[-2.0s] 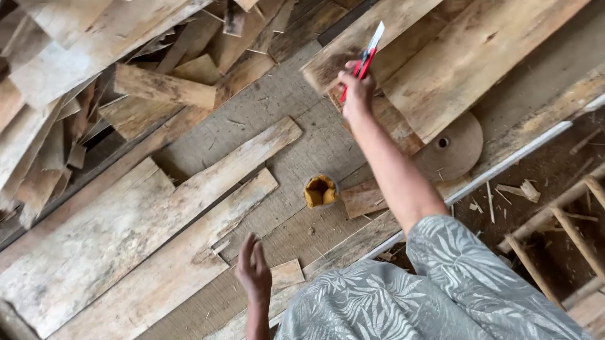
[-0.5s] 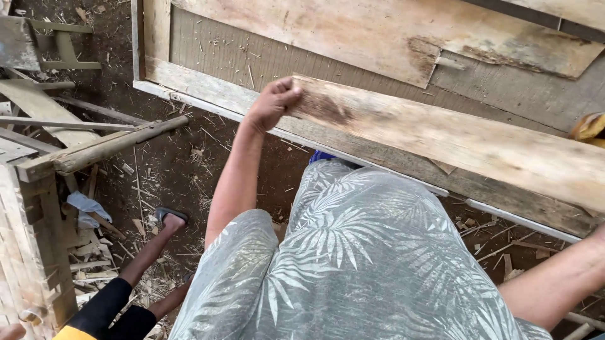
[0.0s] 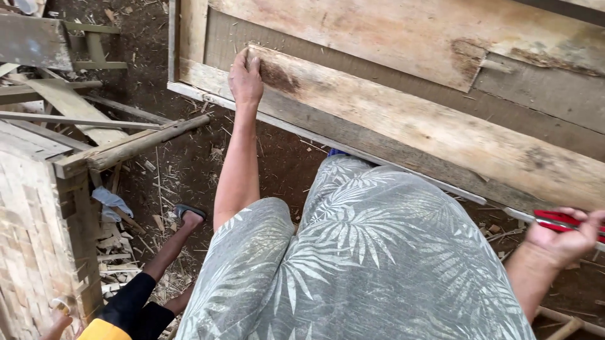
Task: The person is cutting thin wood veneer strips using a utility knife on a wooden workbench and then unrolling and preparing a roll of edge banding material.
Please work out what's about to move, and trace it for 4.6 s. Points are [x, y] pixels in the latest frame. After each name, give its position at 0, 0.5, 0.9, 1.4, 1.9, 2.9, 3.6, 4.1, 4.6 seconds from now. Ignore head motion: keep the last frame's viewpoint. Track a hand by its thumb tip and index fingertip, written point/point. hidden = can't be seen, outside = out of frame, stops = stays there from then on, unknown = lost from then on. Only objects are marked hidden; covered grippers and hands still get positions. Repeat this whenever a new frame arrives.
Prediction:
red utility knife: [565, 223] [527, 192] [515, 182] [511, 180] [507, 177] [525, 195] [489, 132] [480, 128] [486, 147]
long pale veneer strip with dark stain: [482, 144] [455, 128] [449, 123] [453, 125] [455, 128] [459, 125] [455, 124] [448, 128] [453, 129]
left hand: [258, 57]/[247, 46] [248, 61]/[221, 50] [252, 62]/[222, 54] [254, 61]/[221, 56] [255, 59]/[221, 50] [357, 86]/[330, 42] [356, 89]/[324, 43] [351, 94]/[327, 44] [351, 92]/[323, 42]
right hand: [598, 211]/[592, 219] [538, 173]/[534, 176] [520, 162]/[518, 165] [509, 161]/[509, 162] [498, 159]/[499, 160] [518, 173]/[517, 184] [469, 131]/[503, 116] [456, 133]/[495, 118] [469, 142]/[507, 128]

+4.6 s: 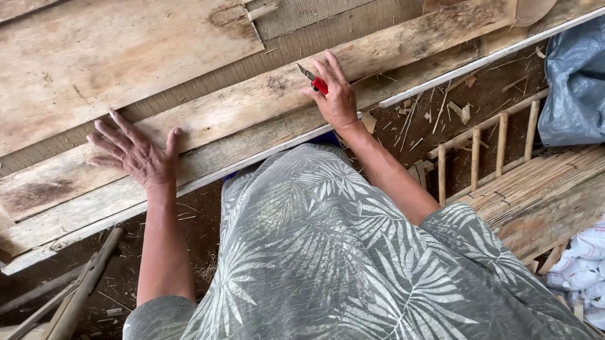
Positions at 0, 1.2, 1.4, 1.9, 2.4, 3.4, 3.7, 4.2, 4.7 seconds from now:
red utility knife: [317, 83] [299, 71] [301, 70] [308, 66] [311, 63] [302, 58] [301, 64] [302, 64] [340, 64]
long pale veneer strip with dark stain: [282, 91] [278, 91] [278, 88] [280, 91] [278, 91] [282, 85] [279, 88] [291, 85] [290, 80]
left hand: [179, 131]/[108, 114] [176, 130]/[109, 113] [176, 130]/[108, 112] [178, 129]/[111, 118] [123, 140]/[50, 146] [113, 143]/[49, 144] [157, 131]/[106, 119] [262, 103]/[247, 67] [262, 108]/[257, 76]
right hand: [304, 89]/[315, 58] [292, 86]/[299, 74] [292, 86]/[297, 69] [296, 84]/[304, 74] [297, 82]/[305, 71] [295, 83]/[301, 57] [294, 84]/[300, 60] [296, 83]/[302, 62] [327, 75]/[327, 71]

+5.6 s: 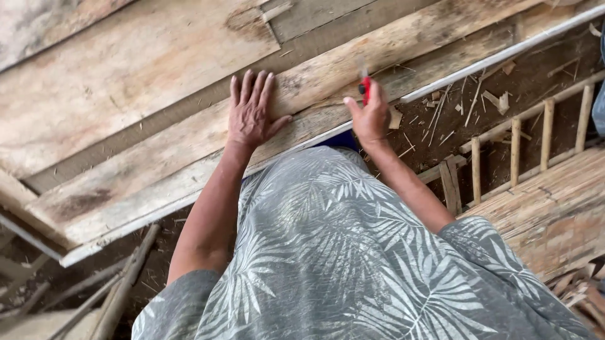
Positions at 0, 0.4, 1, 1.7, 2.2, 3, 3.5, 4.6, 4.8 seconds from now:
red utility knife: [366, 89] [359, 83] [357, 81] [340, 100] [337, 96] [331, 115] [324, 114] [360, 103] [340, 104]
right hand: [350, 99]/[365, 82] [343, 101]/[364, 73] [337, 98]/[365, 71] [327, 114]/[344, 87] [323, 115]/[339, 90] [333, 120]/[328, 100] [327, 121]/[326, 96] [353, 120]/[361, 124] [333, 123]/[344, 114]

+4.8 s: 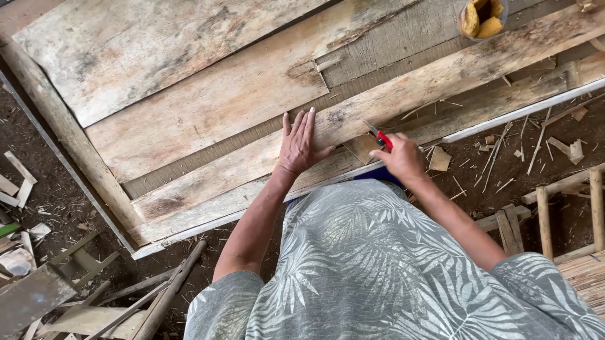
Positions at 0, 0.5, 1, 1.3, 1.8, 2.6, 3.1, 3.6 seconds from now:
red utility knife: [382, 139] [383, 134] [442, 151] [504, 122] [505, 66] [419, 121] [422, 130] [538, 48]
long pale veneer strip with dark stain: [344, 121] [344, 119] [342, 122] [344, 122] [344, 124] [342, 130] [336, 139] [385, 69]
small rectangular veneer offcut: [362, 147] [363, 149] [399, 154] [458, 107] outside stops
left hand: [335, 149]/[313, 107] [335, 149]/[312, 108] [333, 151]/[313, 110] [332, 149]/[312, 113] [334, 152]/[314, 117] [324, 164]/[304, 121] [279, 184]/[255, 144] [304, 154]/[276, 109]
right hand: [374, 156]/[385, 148] [374, 155]/[382, 146] [426, 167]/[427, 155] [478, 131]/[481, 121] [481, 68]/[497, 60] [400, 114]/[412, 116] [402, 124]/[413, 124] [507, 47]/[517, 41]

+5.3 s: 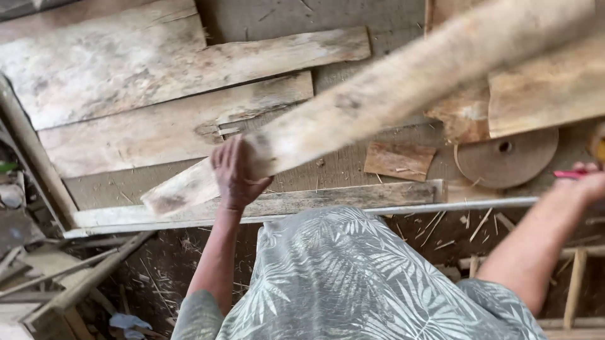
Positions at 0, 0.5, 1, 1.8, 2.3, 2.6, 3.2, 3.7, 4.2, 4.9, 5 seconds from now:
red utility knife: [573, 174] [553, 166] [534, 159] [542, 78] [512, 57] [491, 19] outside outside outside outside outside
long pale veneer strip with dark stain: [354, 106] [391, 111] [423, 97] [433, 66] [439, 17] [437, 21] [421, 28] stops
left hand: [275, 176]/[239, 138] [291, 170]/[276, 124] [305, 159]/[291, 115] [322, 122]/[316, 66] [318, 120]/[304, 89] [309, 123]/[301, 98] [312, 123]/[304, 96] stops

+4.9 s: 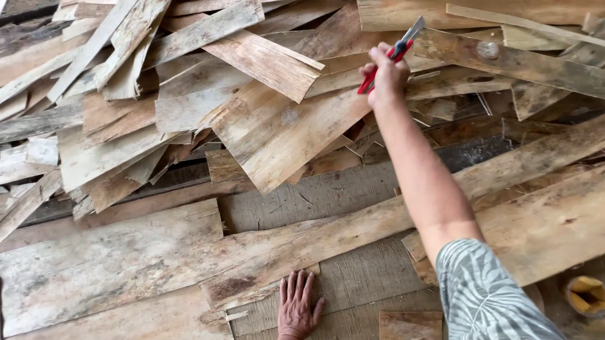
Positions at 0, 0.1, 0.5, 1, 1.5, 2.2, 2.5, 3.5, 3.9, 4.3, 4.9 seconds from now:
red utility knife: [393, 54] [390, 42] [380, 44] [339, 165] [402, 160] [406, 245] [394, 331] outside outside outside outside
long golden-brown veneer strip: [473, 13] [473, 13] [464, 24] [497, 86] [476, 118] [386, 231] [333, 304] outside outside outside outside
left hand: [323, 300]/[311, 273] [323, 300]/[311, 274] [324, 301]/[311, 274] [322, 300]/[309, 274] [322, 301]/[309, 274] [322, 310]/[311, 284] outside/[248, 330] outside outside outside outside
right hand: [373, 51]/[378, 46] [371, 37]/[378, 29] [389, 29]/[397, 25] [313, 168]/[313, 169] [382, 150]/[406, 142] [369, 228]/[416, 214] [365, 303]/[393, 302] outside outside outside outside

